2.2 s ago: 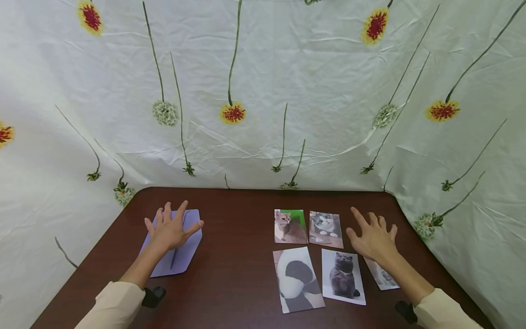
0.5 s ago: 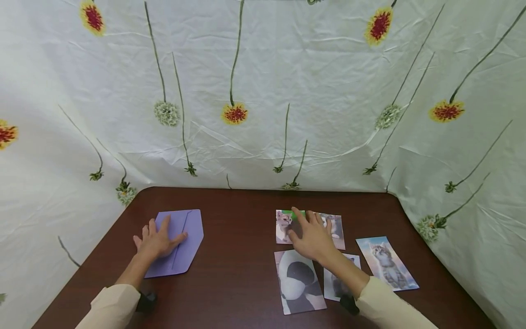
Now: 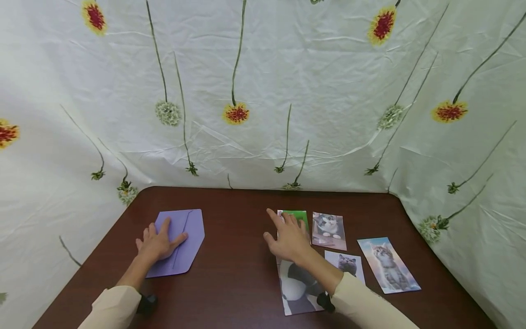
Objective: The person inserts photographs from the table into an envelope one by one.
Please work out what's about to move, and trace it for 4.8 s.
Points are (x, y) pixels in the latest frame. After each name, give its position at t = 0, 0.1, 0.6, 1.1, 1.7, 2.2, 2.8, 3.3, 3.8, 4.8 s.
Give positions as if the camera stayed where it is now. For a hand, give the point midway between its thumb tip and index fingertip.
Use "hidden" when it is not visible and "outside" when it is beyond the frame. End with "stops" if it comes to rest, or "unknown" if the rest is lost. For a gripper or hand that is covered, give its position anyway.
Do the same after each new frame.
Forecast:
purple envelope: (176, 243) (176, 243) (176, 244) (176, 244) (177, 243) (187, 242) (202, 239) (216, 237) (225, 238) (237, 239)
left hand: (167, 226) (167, 226) (167, 226) (166, 227) (168, 226) (180, 224) (197, 222) (209, 221) (221, 222) (231, 222)
right hand: (256, 220) (253, 221) (243, 222) (241, 225) (252, 225) (264, 223) (285, 216) (310, 212) (337, 210) (376, 209)

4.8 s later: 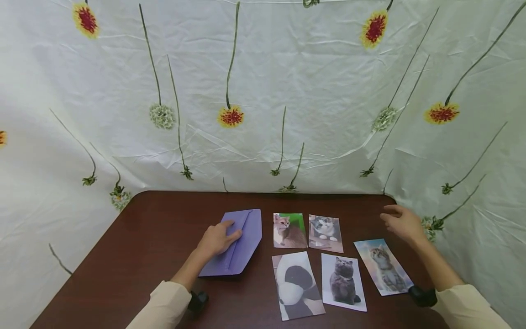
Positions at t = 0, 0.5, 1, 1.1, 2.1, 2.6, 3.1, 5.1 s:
right hand: (372, 210) (382, 218) (382, 230) (382, 231) (374, 237) stops

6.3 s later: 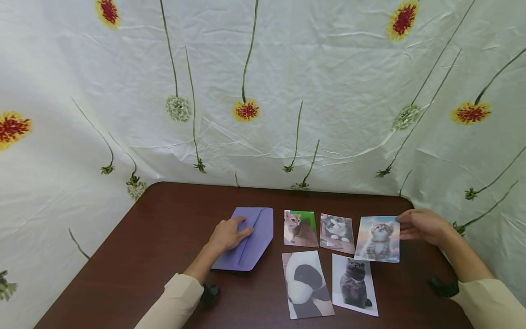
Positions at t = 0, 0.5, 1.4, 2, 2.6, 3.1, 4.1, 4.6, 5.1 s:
tabby kitten photo with pastel blue background: (378, 239) (360, 230) (326, 229) (300, 224) (278, 227) (269, 232) (257, 235) (256, 235) (252, 235)
right hand: (385, 221) (366, 213) (331, 210) (306, 202) (285, 207) (276, 213) (259, 215) (257, 218) (251, 222)

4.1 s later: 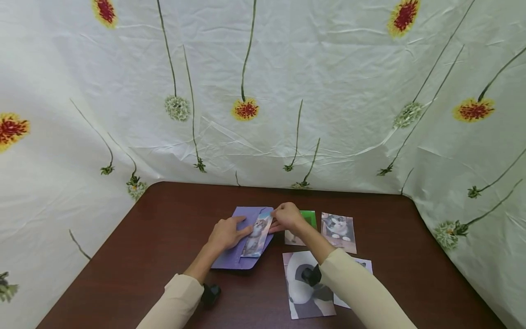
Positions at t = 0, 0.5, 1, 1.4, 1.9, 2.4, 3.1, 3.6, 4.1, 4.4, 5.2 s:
right hand: (260, 215) (257, 217) (251, 221) (247, 224) (244, 222) (245, 224) (254, 220) (278, 215) (309, 216) (324, 221) (353, 244)

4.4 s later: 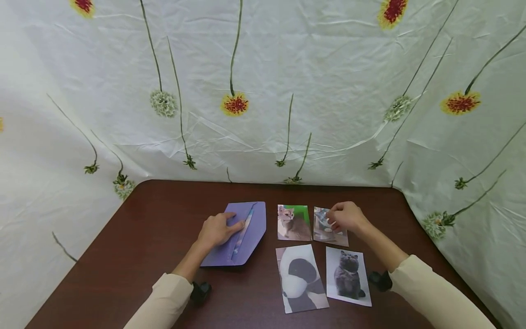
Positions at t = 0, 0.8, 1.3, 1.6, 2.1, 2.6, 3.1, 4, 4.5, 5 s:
dark gray cat photo with white background: (348, 275) (348, 275) (348, 275) (348, 275) (348, 276) (346, 277) (347, 271) (351, 263) (354, 262) (349, 255)
right hand: (316, 216) (345, 238) (351, 247) (352, 249) (351, 254) (350, 257) (351, 251) (353, 242) (353, 238) (345, 231)

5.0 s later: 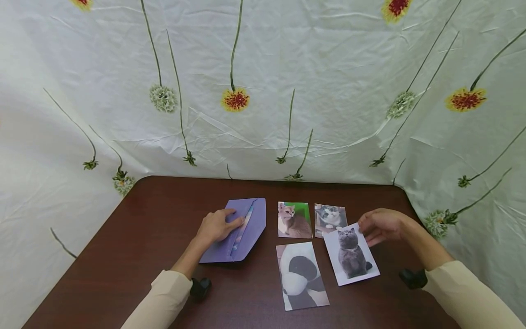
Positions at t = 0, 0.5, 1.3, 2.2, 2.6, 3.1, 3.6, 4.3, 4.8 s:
dark gray cat photo with white background: (351, 254) (337, 245) (311, 226) (280, 219) (269, 221) (262, 224) (257, 226) (252, 227) (248, 228)
right hand: (346, 229) (335, 223) (315, 210) (287, 204) (277, 207) (270, 210) (266, 211) (257, 210) (251, 211)

